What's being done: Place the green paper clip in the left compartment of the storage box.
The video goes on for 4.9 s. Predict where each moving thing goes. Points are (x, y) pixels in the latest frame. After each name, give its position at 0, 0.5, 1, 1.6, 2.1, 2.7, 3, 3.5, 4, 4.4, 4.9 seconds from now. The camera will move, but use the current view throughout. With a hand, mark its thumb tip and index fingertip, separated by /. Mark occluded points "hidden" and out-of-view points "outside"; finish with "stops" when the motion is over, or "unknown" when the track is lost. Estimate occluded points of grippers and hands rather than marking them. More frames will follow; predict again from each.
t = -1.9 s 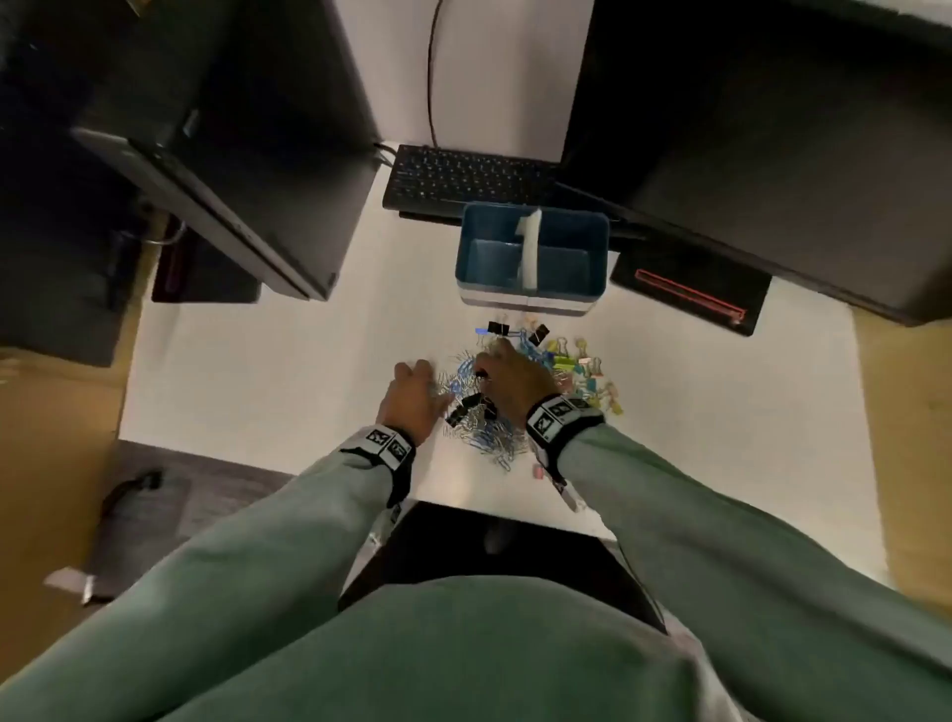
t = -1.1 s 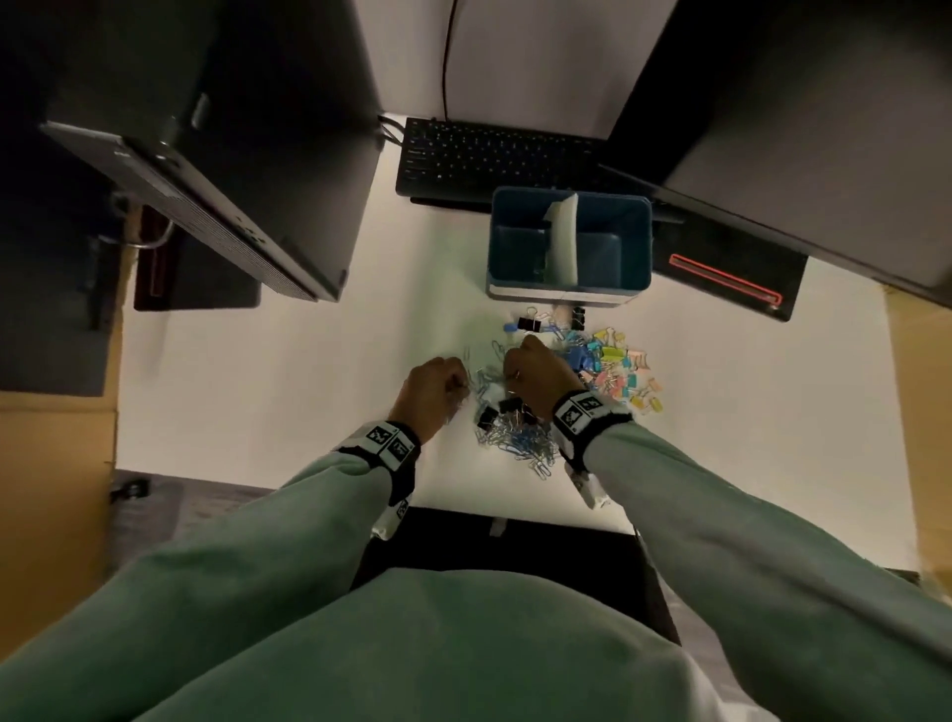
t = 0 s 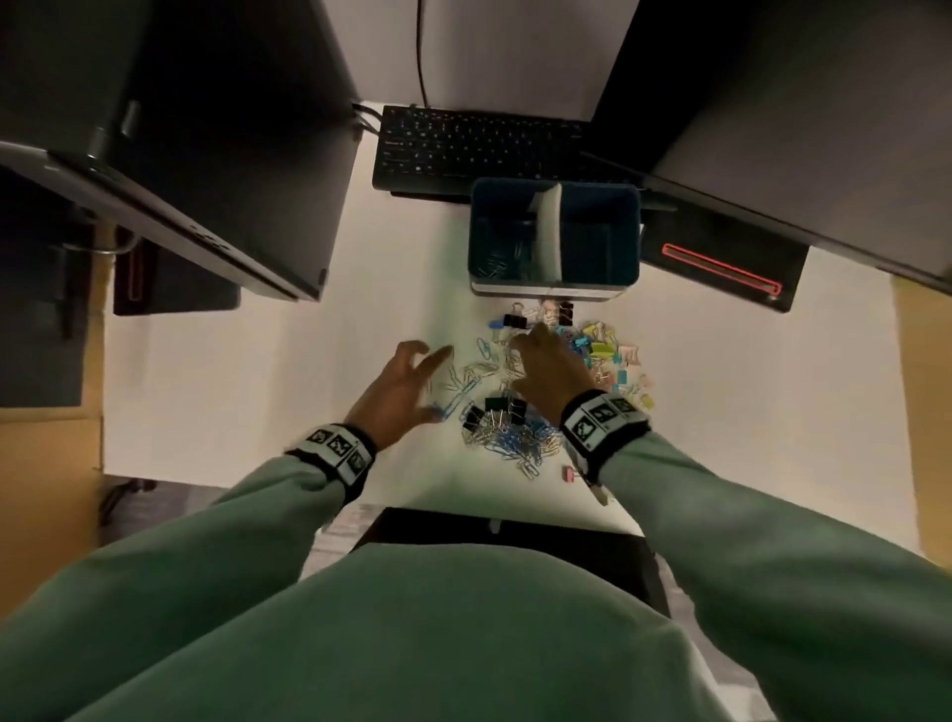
black binder clip: (473, 418) (473, 418) (473, 418) (473, 418) (473, 418) (473, 418) (461, 401) (439, 369) (390, 335) stops
black binder clip: (495, 405) (495, 405) (495, 405) (495, 405) (495, 405) (495, 405) (497, 404) (460, 365) (423, 333) stops
black binder clip: (518, 409) (518, 409) (518, 409) (518, 409) (518, 409) (518, 409) (517, 416) (571, 377) (580, 388) hidden hidden
left hand: (442, 420)/(446, 353) (469, 370)/(472, 365) (478, 317)/(484, 310) (467, 386)/(479, 334) (485, 378)/(482, 381) (507, 249)/(510, 237) (501, 422)/(500, 389) (452, 382)/(455, 369) (445, 391)/(435, 340) (477, 406)/(485, 390) (474, 406)/(473, 406)
right hand: (518, 383)/(515, 348) (531, 364)/(523, 365) (520, 253)/(518, 233) (548, 388)/(547, 363) (530, 380)/(521, 380) (527, 228)/(519, 217) (517, 395)/(524, 377) (578, 379)/(577, 379) (513, 420)/(509, 393) (526, 386)/(522, 380) (522, 252)/(514, 241)

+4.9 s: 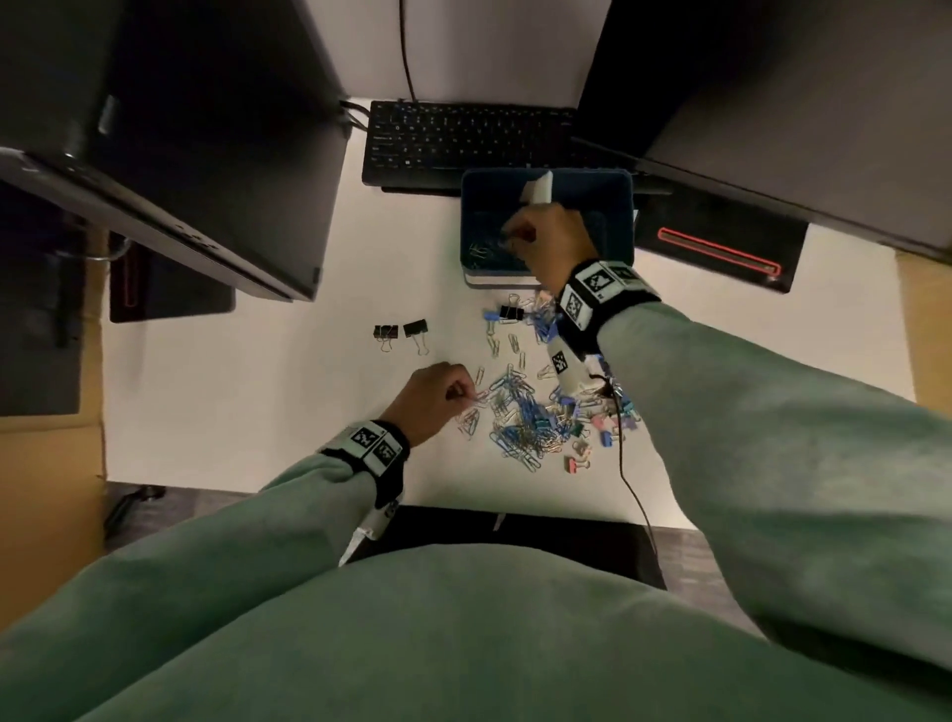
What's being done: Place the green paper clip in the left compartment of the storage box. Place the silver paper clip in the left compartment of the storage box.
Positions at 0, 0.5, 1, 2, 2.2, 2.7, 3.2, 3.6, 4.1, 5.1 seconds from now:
black binder clip: (512, 313) (512, 313) (512, 313) (512, 313) (512, 313) (512, 313) (512, 313) (512, 313) (511, 312) (448, 311)
bunch of silver paper clips: hidden hidden hidden (556, 323) (527, 219) hidden hidden hidden hidden hidden
left hand: (472, 399)/(470, 400) (507, 258)/(512, 239) (517, 438)/(518, 391) (505, 249)/(507, 214) (482, 394)/(464, 334) (486, 408)/(486, 388) (480, 401)/(482, 397) (489, 237)/(490, 233) (504, 316)/(513, 305) (459, 314)/(454, 302)
right hand: (512, 242)/(504, 231) (538, 420)/(543, 394) (595, 407)/(578, 380) (558, 316)/(554, 309) (528, 202)/(528, 193) (541, 464)/(520, 375) (528, 385)/(524, 386) (526, 240)/(524, 232) (539, 339)/(528, 313) (553, 400)/(519, 353)

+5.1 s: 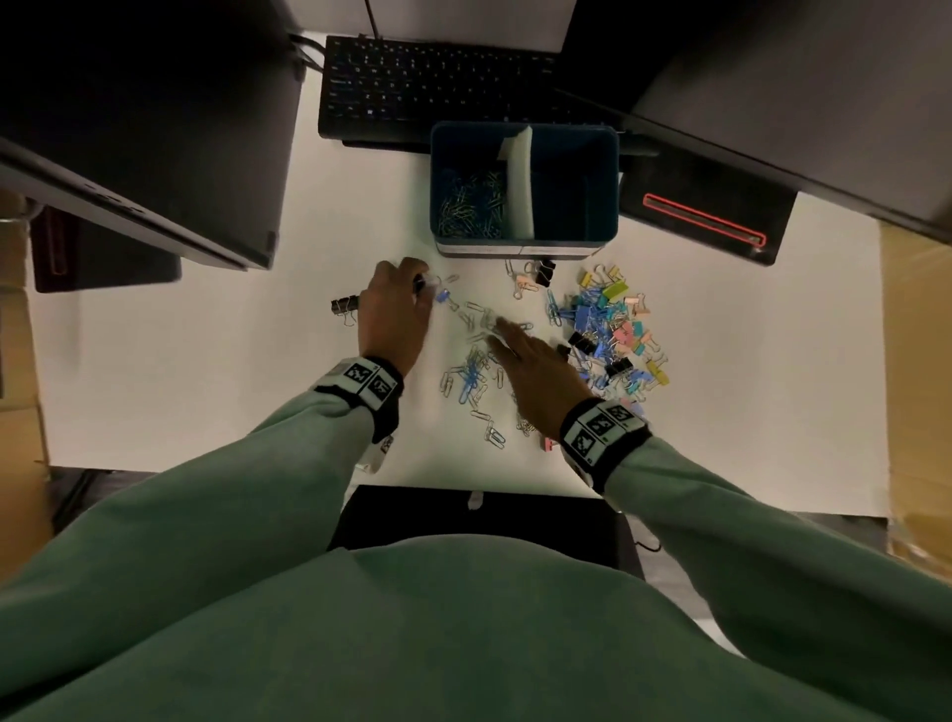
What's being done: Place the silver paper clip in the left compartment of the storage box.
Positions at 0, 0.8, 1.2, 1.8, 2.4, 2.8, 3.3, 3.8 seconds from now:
left hand: (431, 286)/(426, 272) (457, 389)/(442, 335) (470, 373)/(473, 353) (467, 302)/(474, 296) (459, 315)/(458, 275) (445, 351)/(485, 310) (471, 403)/(450, 331) (457, 385)/(466, 377)
right hand: (530, 378)/(495, 329) (522, 370)/(504, 337) (491, 369)/(491, 353) (512, 218)/(512, 212) (511, 343)/(498, 291) (516, 402)/(486, 363) (552, 404)/(553, 372) (509, 376)/(518, 368)

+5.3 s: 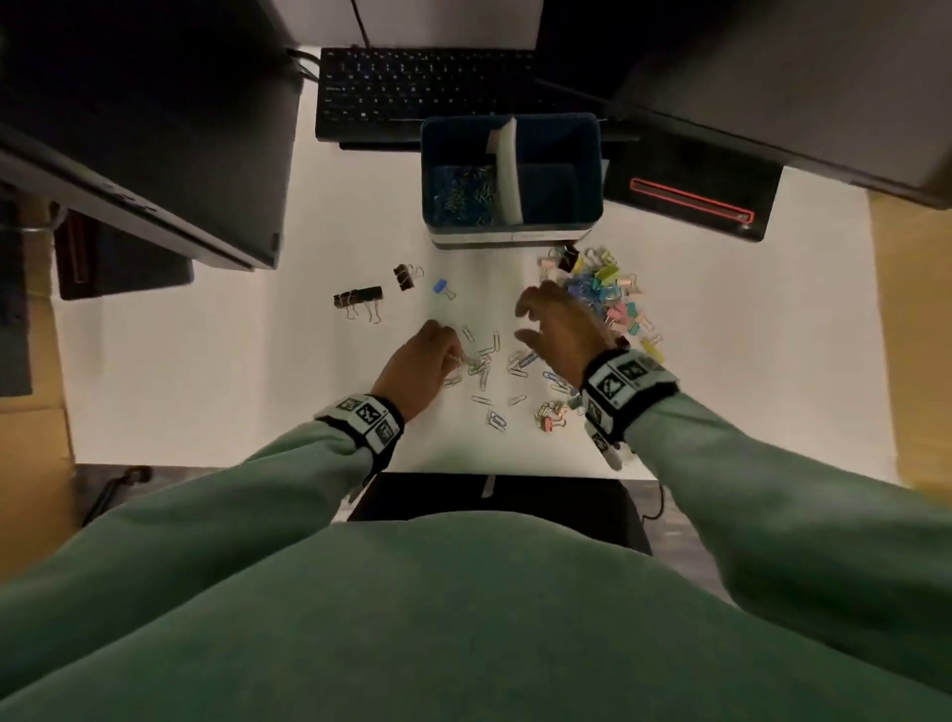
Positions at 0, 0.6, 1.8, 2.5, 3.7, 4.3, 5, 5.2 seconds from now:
left hand: (453, 364)/(451, 357) (489, 384)/(487, 342) (465, 384)/(438, 317) (488, 356)/(488, 354) (468, 386)/(469, 362) (461, 380)/(465, 369) (468, 204)/(458, 188) (475, 333)/(460, 324)
right hand: (519, 332)/(521, 312) (519, 409)/(506, 335) (520, 371)/(531, 323) (528, 365)/(530, 360) (496, 378)/(498, 353) (506, 278)/(505, 275) (512, 400)/(510, 376) (500, 422)/(496, 406)

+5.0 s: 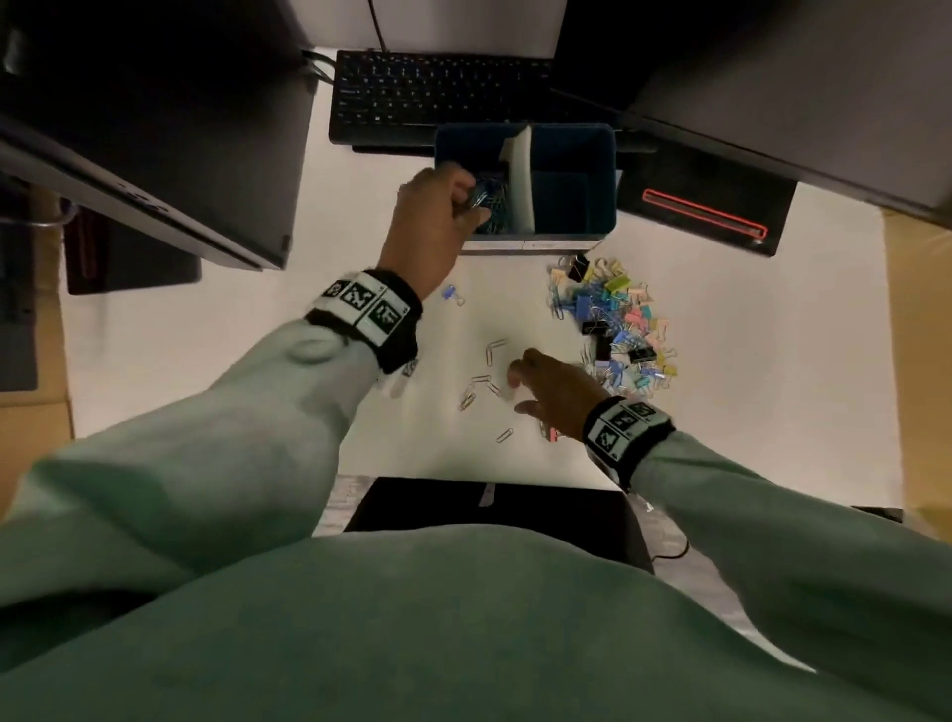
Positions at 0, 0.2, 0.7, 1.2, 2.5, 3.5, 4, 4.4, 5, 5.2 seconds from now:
left hand: (482, 212)/(472, 196) (484, 340)/(469, 331) (464, 403)/(465, 398) (473, 366)/(468, 364) (472, 368)/(477, 355) (473, 375)/(476, 371) (472, 253)/(475, 258) (537, 317)/(543, 295) (521, 355)/(508, 356) (502, 370)/(488, 370)
right hand: (518, 409)/(516, 385) (505, 431)/(501, 414) (497, 388)/(513, 366) (504, 379)/(507, 377) (518, 291)/(514, 298) (574, 394)/(572, 388) (600, 371)/(595, 350) (587, 361)/(589, 350) (569, 368)/(571, 356) (579, 355)/(579, 351)

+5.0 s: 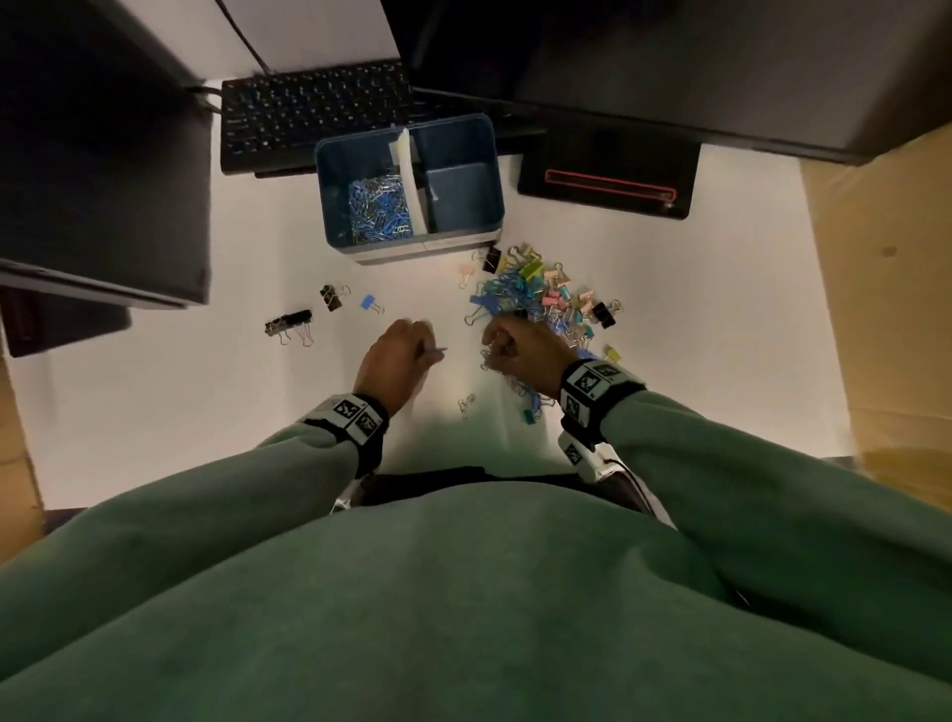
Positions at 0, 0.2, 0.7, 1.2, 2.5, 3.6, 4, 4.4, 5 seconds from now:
left hand: (443, 355)/(429, 357) (424, 373)/(411, 374) (477, 366)/(477, 356) (474, 360)/(487, 328) (453, 409)/(418, 367) (348, 233)/(355, 222) (427, 369)/(392, 345) (424, 378)/(426, 370) (427, 378)/(429, 371)
right hand: (488, 361)/(489, 349) (496, 347)/(497, 343) (522, 359)/(522, 337) (532, 367)/(529, 368) (512, 373)/(509, 354) (385, 199)/(389, 197) (461, 349)/(456, 318) (464, 364)/(461, 359) (392, 215)/(395, 210)

